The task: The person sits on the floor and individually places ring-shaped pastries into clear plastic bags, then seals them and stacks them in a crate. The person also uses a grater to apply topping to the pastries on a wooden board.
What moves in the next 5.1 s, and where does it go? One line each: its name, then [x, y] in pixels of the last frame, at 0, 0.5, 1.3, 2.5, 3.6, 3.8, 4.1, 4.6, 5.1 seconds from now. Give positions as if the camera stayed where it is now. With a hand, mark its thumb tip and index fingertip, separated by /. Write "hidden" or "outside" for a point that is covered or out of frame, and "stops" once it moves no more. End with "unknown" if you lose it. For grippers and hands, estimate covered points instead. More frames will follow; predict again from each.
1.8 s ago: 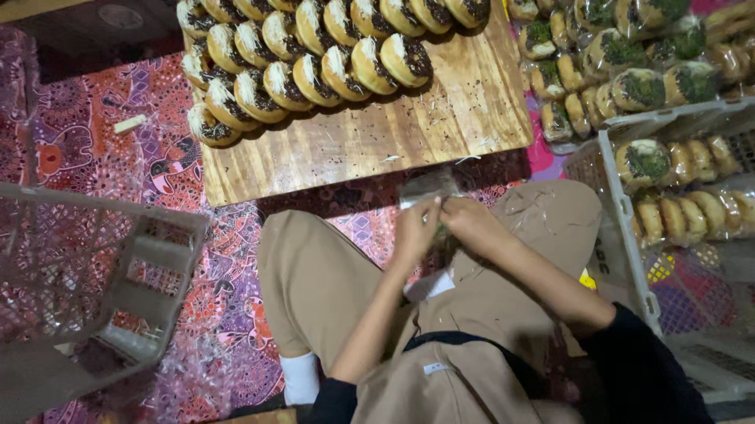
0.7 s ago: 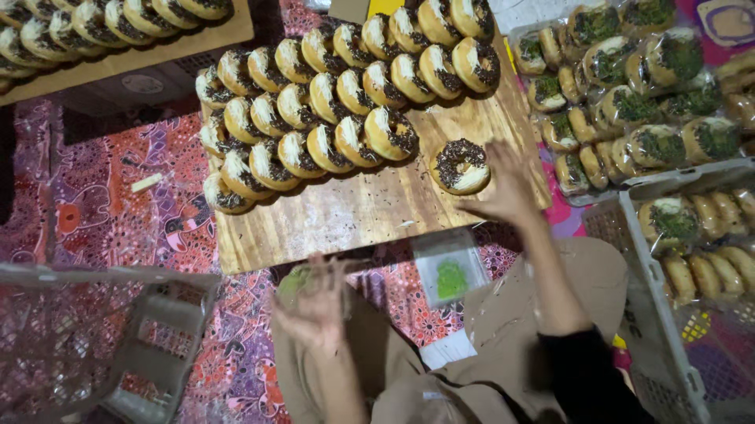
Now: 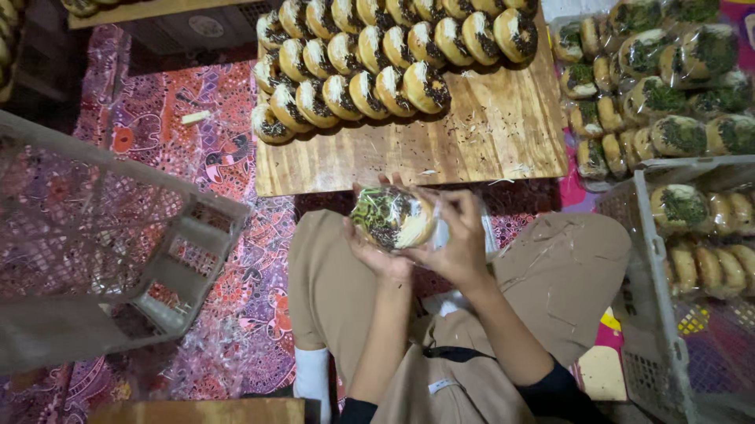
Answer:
ring donut with chocolate and cheese topping: [400, 219] [427, 230] [420, 268] [400, 215] [391, 210] stops
ring donut with chocolate and cheese topping: [426, 87] [426, 87] [426, 87] [426, 87] [445, 125] [443, 141] [436, 150] [393, 221] [389, 221]
clear plastic bag with green logo: [385, 217] [421, 226] [417, 270] [399, 218] [391, 210] stops
clear plastic bag with green logo: [459, 228] [459, 228] [459, 228] [456, 234] [317, 214] [305, 219] [336, 205] [375, 214] [386, 222]
left hand: [350, 221]/[368, 184] [401, 237]/[394, 211] [403, 292]/[406, 276] [398, 216]/[384, 205] [284, 217]/[297, 213] [271, 225]/[286, 219] [299, 207]/[320, 195] [360, 225]/[368, 188] [385, 240]/[380, 198]
right hand: [397, 251]/[420, 192] [446, 229]/[448, 218] [491, 235]/[498, 217] [455, 232]/[459, 222] [440, 146]/[471, 85] [461, 175]/[487, 114] [423, 173]/[452, 125] [393, 254]/[406, 197] [420, 222]/[424, 209]

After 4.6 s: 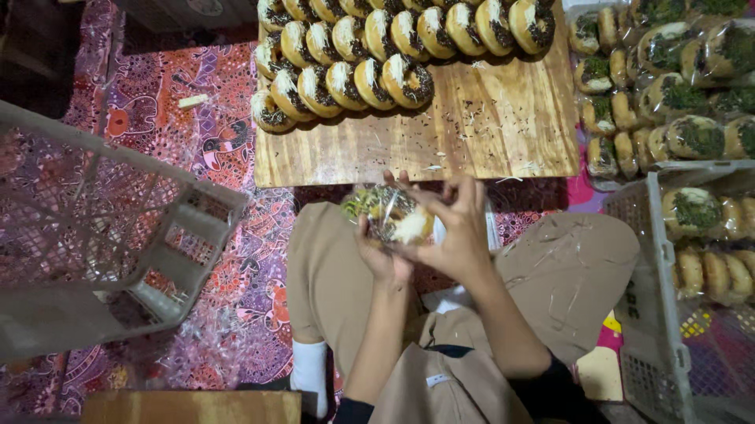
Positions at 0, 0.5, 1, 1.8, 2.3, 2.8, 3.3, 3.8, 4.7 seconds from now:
ring donut with chocolate and cheese topping: [399, 218] [396, 218] [462, 254] [397, 258] [358, 260] [391, 212] [398, 212] stops
clear plastic bag with green logo: [382, 212] [393, 220] [461, 259] [398, 261] [361, 262] [391, 212] [398, 212] stops
clear plastic bag with green logo: [460, 222] [460, 222] [460, 222] [460, 222] [460, 222] [457, 225] [491, 190] [444, 177] [318, 207]
left hand: [365, 221]/[373, 183] [391, 238]/[386, 194] [448, 284]/[441, 274] [370, 213]/[370, 216] [340, 262]/[335, 272] [418, 217]/[402, 200] [427, 235]/[432, 244] [434, 223]/[436, 195] [280, 217]/[299, 211]
right hand: [398, 252]/[413, 194] [428, 222]/[433, 209] [481, 269]/[467, 249] [424, 250]/[424, 224] [405, 264]/[404, 267] [459, 236]/[457, 233] [492, 247]/[485, 225] [468, 232]/[470, 191] [450, 164]/[490, 105]

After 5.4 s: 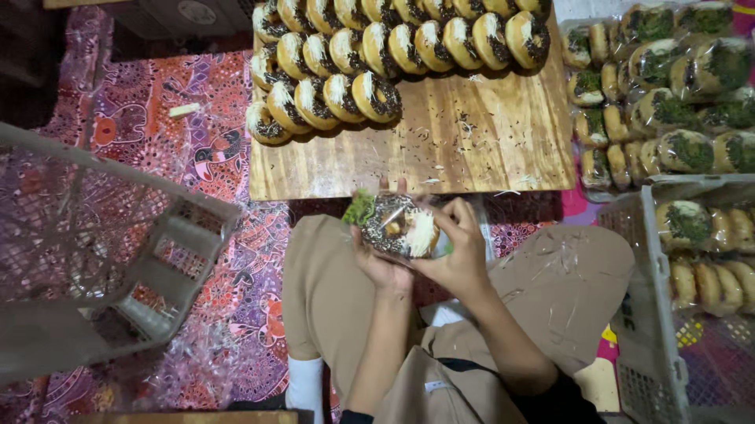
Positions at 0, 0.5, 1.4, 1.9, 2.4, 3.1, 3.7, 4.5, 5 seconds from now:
ring donut with chocolate and cheese topping: [400, 227] [380, 223] [439, 250] [371, 231] [387, 221] [397, 213] stops
ring donut with chocolate and cheese topping: [376, 97] [376, 97] [376, 97] [376, 97] [376, 97] [376, 97] [411, 143] [379, 223] [347, 209]
clear plastic bag with green logo: [381, 219] [379, 225] [443, 252] [370, 232] [388, 223] [397, 214] stops
clear plastic bag with green logo: [464, 245] [464, 245] [464, 245] [464, 245] [456, 248] [460, 223] [305, 241] [362, 219] [352, 210]
left hand: [351, 231]/[356, 192] [403, 246]/[400, 186] [440, 286]/[437, 278] [338, 223]/[336, 222] [369, 231]/[366, 236] [443, 242]/[404, 207] [264, 243]/[288, 227] [314, 226]/[336, 190] [361, 224]/[383, 191]
right hand: [411, 260]/[425, 209] [444, 240]/[441, 219] [494, 250]/[483, 230] [395, 216]/[397, 223] [461, 250]/[471, 234] [444, 240]/[450, 211] [414, 174]/[422, 109] [398, 255]/[401, 203] [390, 233]/[391, 211]

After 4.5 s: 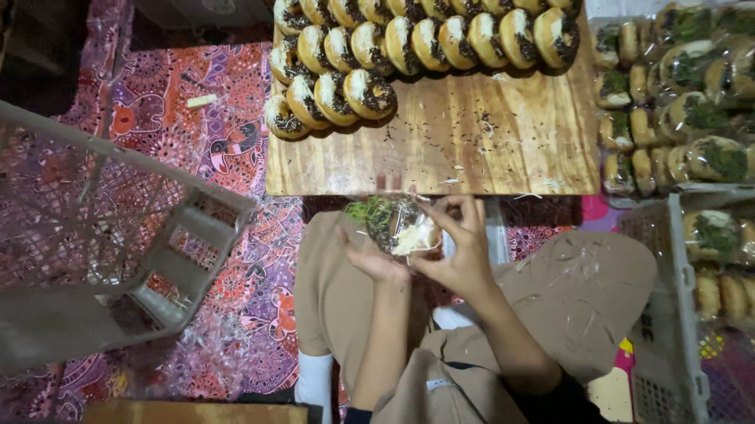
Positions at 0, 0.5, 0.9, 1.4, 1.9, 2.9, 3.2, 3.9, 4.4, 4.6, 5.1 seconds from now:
ring donut with chocolate and cheese topping: hidden hidden hidden hidden hidden hidden hidden [498, 277] [727, 365] [718, 344] [735, 364]
ring donut with chocolate and cheese topping: hidden hidden hidden hidden hidden hidden hidden [498, 299] [746, 361] [737, 350] [753, 367]
ring donut with chocolate and cheese topping: [420, 216] [420, 216] [420, 216] [420, 216] [420, 216] hidden hidden [493, 322] outside [752, 361] outside
ring donut with chocolate and cheese topping: [403, 226] [371, 210] [443, 265] [507, 273] [445, 296] [413, 217] [411, 229] [502, 347] outside outside hidden
clear plastic bag with green logo: hidden hidden hidden hidden hidden hidden hidden [498, 277] [727, 365] [718, 344] [735, 364]
clear plastic bag with green logo: hidden hidden hidden hidden hidden hidden hidden [498, 299] [746, 361] [737, 350] [753, 367]
clear plastic bag with green logo: [420, 217] [420, 217] [420, 217] [420, 217] [420, 217] hidden hidden [492, 322] outside [752, 361] outside
clear plastic bag with green logo: [385, 220] [392, 237] [472, 292] [552, 313] [509, 356] [420, 213] [425, 221] [660, 380] outside outside hidden
left hand: [337, 225]/[360, 190] [384, 226]/[408, 192] [423, 248]/[430, 223] [480, 307]/[470, 300] [412, 287]/[406, 283] [398, 216]/[379, 214] [400, 211]/[400, 210] [546, 394]/[541, 295] [516, 313]/[507, 259] [468, 288]/[467, 256] [443, 289]/[441, 273]
right hand: [420, 259]/[426, 206] [416, 238]/[418, 215] [485, 282]/[459, 274] [484, 312]/[486, 290] [545, 230]/[547, 210] [425, 214]/[443, 214] [416, 227]/[424, 223] [472, 357]/[474, 296] [693, 367]/outside [668, 357]/[723, 339] [486, 248]/[491, 230]

